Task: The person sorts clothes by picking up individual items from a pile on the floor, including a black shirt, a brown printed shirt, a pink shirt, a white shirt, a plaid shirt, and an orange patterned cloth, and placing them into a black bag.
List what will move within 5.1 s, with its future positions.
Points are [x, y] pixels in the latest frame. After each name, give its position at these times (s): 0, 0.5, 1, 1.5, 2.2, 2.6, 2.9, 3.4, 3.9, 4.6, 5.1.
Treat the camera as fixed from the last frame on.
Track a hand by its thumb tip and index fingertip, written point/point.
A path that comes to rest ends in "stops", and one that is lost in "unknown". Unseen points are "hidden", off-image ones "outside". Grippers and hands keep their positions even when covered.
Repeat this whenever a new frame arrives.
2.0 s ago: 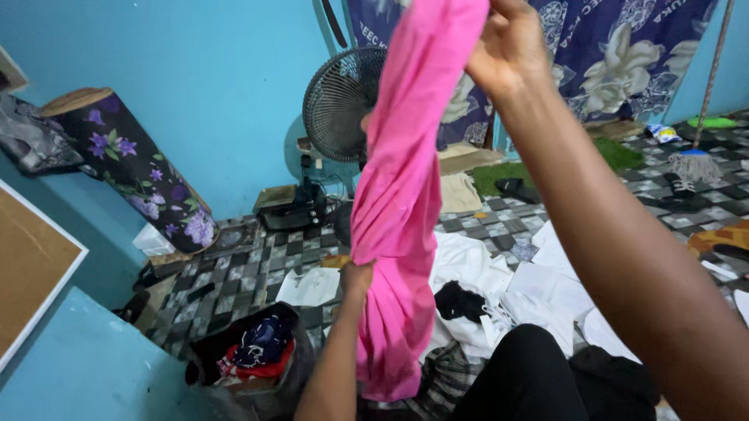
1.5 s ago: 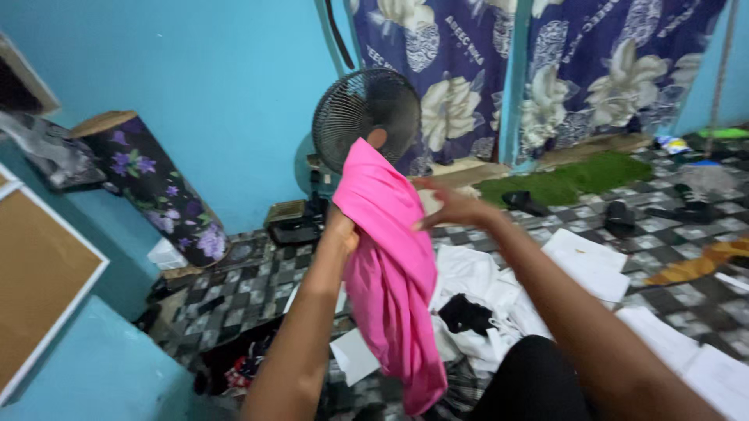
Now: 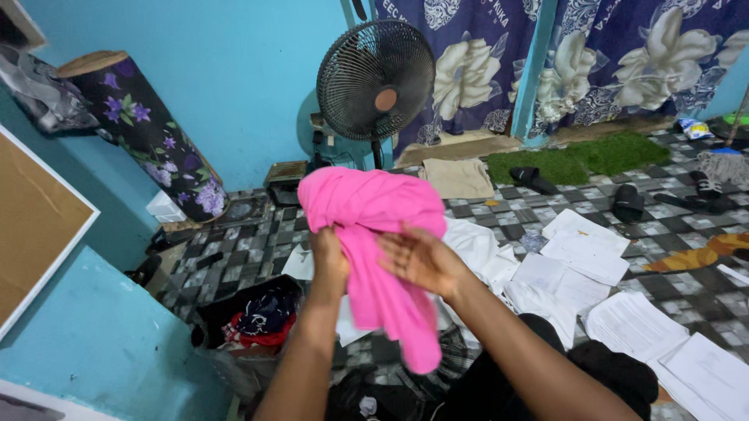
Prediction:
bright pink shirt: [377, 240] [356, 230] [375, 251] [378, 198] [328, 266] [272, 253] [206, 249] [240, 322] [245, 318] [266, 334] [259, 309]
black bag: [248, 333] [248, 333] [248, 333] [248, 333] [248, 333] [248, 333] [231, 346] [246, 347] [244, 338] [249, 326] [246, 328]
left hand: [333, 213]/[337, 203] [314, 187]/[322, 171] [336, 220]/[348, 217] [323, 264]/[374, 266] [306, 283]/[329, 272] [244, 301]/[251, 294] [269, 318]/[256, 315] [290, 342]/[290, 343] [275, 321]/[238, 303] [297, 328]/[264, 312] [303, 272]/[279, 269]
right hand: [416, 221]/[393, 223] [374, 240]/[392, 176] [376, 234]/[372, 222] [382, 204]/[394, 184] [339, 257]/[331, 264] [285, 254]/[286, 243] [222, 266]/[228, 247] [248, 327]/[255, 297] [257, 305]/[252, 286] [299, 288]/[299, 286] [395, 291]/[397, 290]

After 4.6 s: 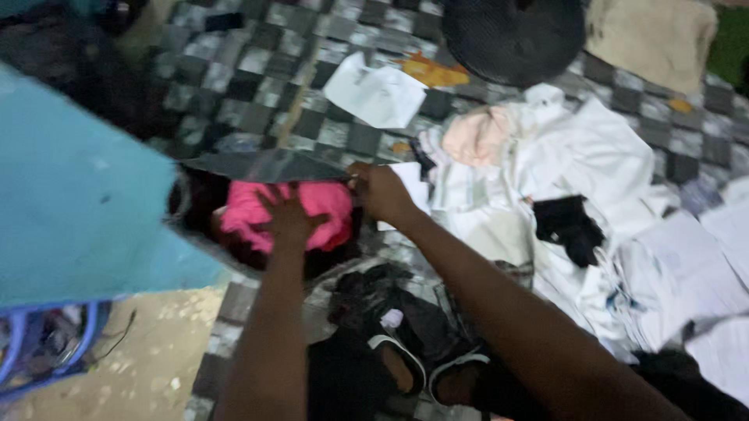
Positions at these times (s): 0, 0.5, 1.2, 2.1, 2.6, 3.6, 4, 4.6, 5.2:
bright pink shirt: [289, 213] [285, 249] stops
white shirt with blue lines and print: [491, 187] [491, 187] [510, 170] [539, 343] [704, 257] outside outside outside outside
left hand: [332, 219]/[290, 179] [384, 195]/[339, 162] [452, 228]/[440, 215] [538, 324]/[548, 320] [539, 252]/[488, 202] unknown
right hand: [355, 184]/[355, 178] [474, 211]/[476, 209] [498, 195]/[486, 199] [578, 296]/[554, 283] outside outside outside unknown

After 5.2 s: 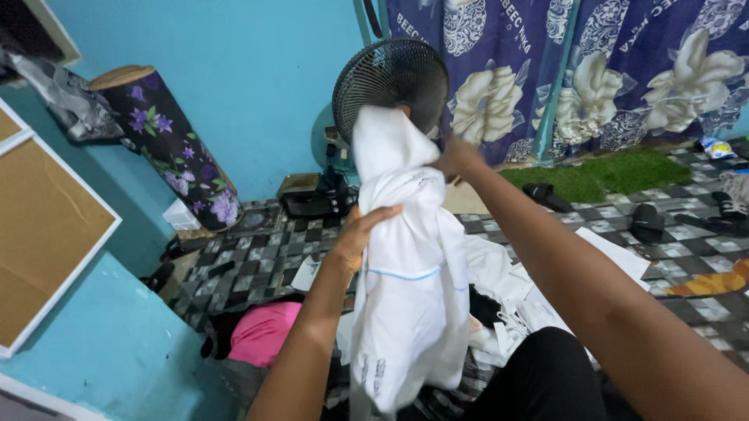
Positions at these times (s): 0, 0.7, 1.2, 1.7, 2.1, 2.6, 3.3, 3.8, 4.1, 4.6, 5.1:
white shirt with blue lines and print: [404, 257] [402, 286] [404, 220] [404, 265] [394, 252] [397, 249] [318, 289] [271, 333] [257, 319] [275, 333] [274, 335]
black bag: [248, 351] [248, 351] [248, 351] [248, 351] [248, 351] [248, 351] [248, 351] [248, 351] [248, 351] [248, 351] [274, 330]
left hand: [396, 213]/[397, 203] [348, 174]/[366, 183] [339, 218]/[369, 218] [370, 233]/[383, 228] [367, 228]/[370, 214] [377, 254]/[401, 241] [249, 319]/[273, 303] [207, 354]/[219, 340] [303, 328]/[268, 291] [308, 346]/[316, 315] [319, 352]/[329, 336]
right hand: [421, 157]/[432, 151] [415, 232]/[412, 236] [426, 179]/[412, 178] [414, 209]/[407, 204] [441, 226]/[462, 210] [433, 237]/[422, 234] [344, 267]/[341, 264] [294, 313]/[289, 316] [290, 311]/[302, 306] [326, 330]/[342, 322] [321, 310]/[325, 325]

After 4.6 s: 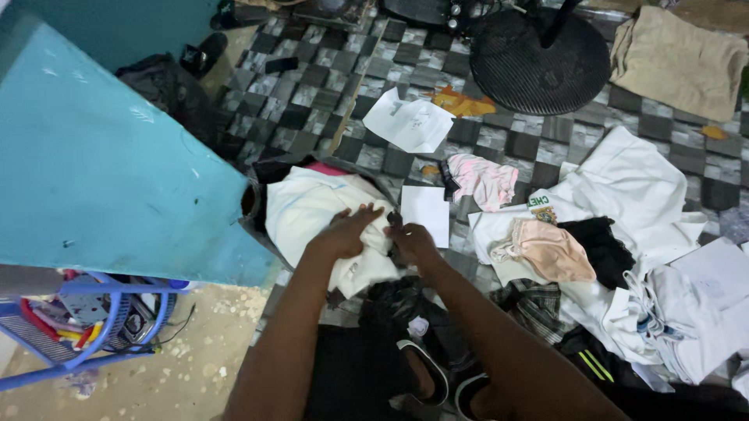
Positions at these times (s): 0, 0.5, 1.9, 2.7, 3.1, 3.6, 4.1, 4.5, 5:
white shirt with blue lines and print: [322, 222] [318, 207] [340, 206] [363, 197] stops
peach cloth: [548, 248] [548, 248] [548, 248] [548, 248] [539, 239] [504, 227] [506, 225] [424, 191] [305, 214]
black bag: [310, 228] [322, 215] [327, 202] [319, 217] stops
left hand: [361, 248]/[379, 209] [369, 236]/[384, 221] [362, 253]/[380, 236] [384, 233]/[374, 233] [461, 207]/[449, 211] [496, 221]/[490, 222] [478, 218]/[485, 218] [337, 218]/[329, 210] [312, 262]/[304, 262]
right hand: [387, 230]/[409, 224] [392, 220]/[392, 241] [394, 235]/[394, 239] [478, 239]/[470, 232] [544, 263]/[552, 257] [525, 203]/[518, 204] [530, 211]/[510, 200] [421, 191]/[409, 170] [316, 246]/[303, 230]

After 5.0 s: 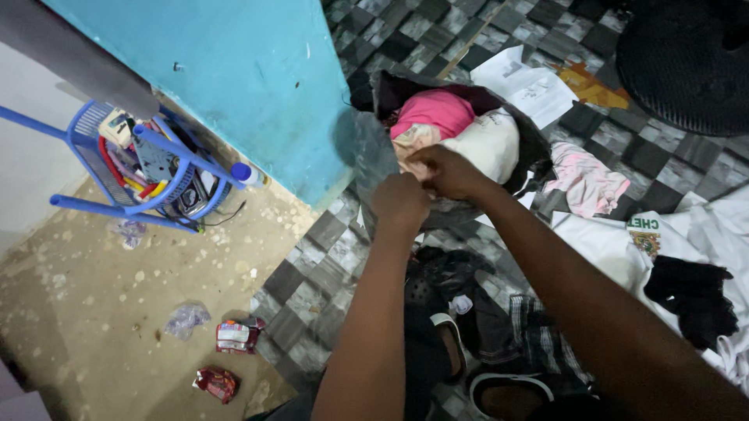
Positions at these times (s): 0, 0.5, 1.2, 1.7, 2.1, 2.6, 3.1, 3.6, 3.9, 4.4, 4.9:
black garment with pink print: [470, 306] [470, 306] [470, 306] [498, 319] [508, 306] [612, 324] [658, 245] [600, 78] [474, 96] [391, 149] hidden
black bag: [445, 152] [434, 161] [446, 162] [461, 170] [461, 171] [465, 175] [465, 175] [465, 175] [443, 169] [455, 158] [459, 156]
left hand: [421, 192]/[410, 190] [455, 210]/[447, 212] [473, 192]/[468, 192] [561, 196]/[553, 197] [566, 194]/[560, 194] [565, 245]/[586, 220] [607, 205]/[608, 192] [489, 108]/[463, 78] [440, 168]/[423, 154] [398, 176]/[395, 176] [406, 169]/[402, 169]
right hand: [423, 180]/[416, 159] [454, 203]/[439, 199] [515, 182]/[498, 167] [487, 320]/[476, 324] [542, 308]/[533, 298] [621, 285]/[618, 288] outside [611, 110]/[636, 67] [511, 125]/[505, 100] [407, 184]/[393, 158] [398, 174]/[395, 149]

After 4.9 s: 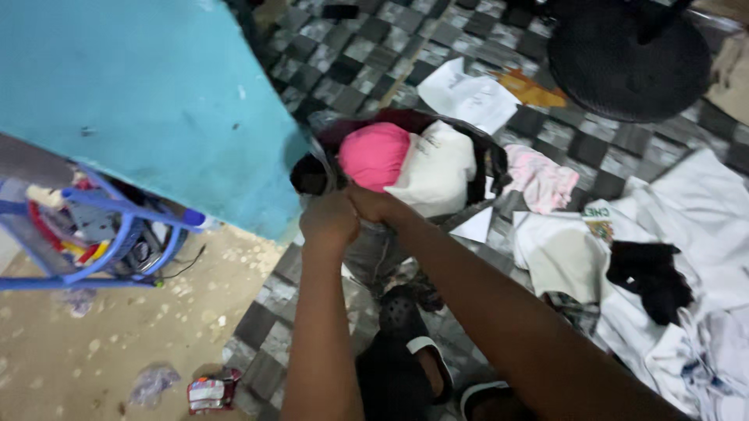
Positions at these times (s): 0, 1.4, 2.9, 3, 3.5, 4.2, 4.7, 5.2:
grey plaid shirt: [571, 313] [524, 317] [634, 212] [651, 275] [617, 233] [398, 174] [383, 186] [441, 170]
black bag: [398, 187] [411, 176] [398, 203] [398, 203] [401, 196] [398, 201] [392, 188] [451, 167]
left hand: [348, 208]/[345, 206] [511, 231]/[520, 223] [451, 150]/[469, 170] [450, 151]/[465, 171] [459, 214]/[439, 204] [449, 249]/[444, 244] [409, 240]/[434, 235] [539, 190]/[524, 192]
right hand: [346, 208]/[339, 183] [538, 295]/[538, 293] [665, 213]/[662, 209] [649, 239]/[646, 236] [639, 212]/[639, 205] [416, 203]/[392, 187] [398, 213]/[386, 211] [633, 271]/[625, 269]

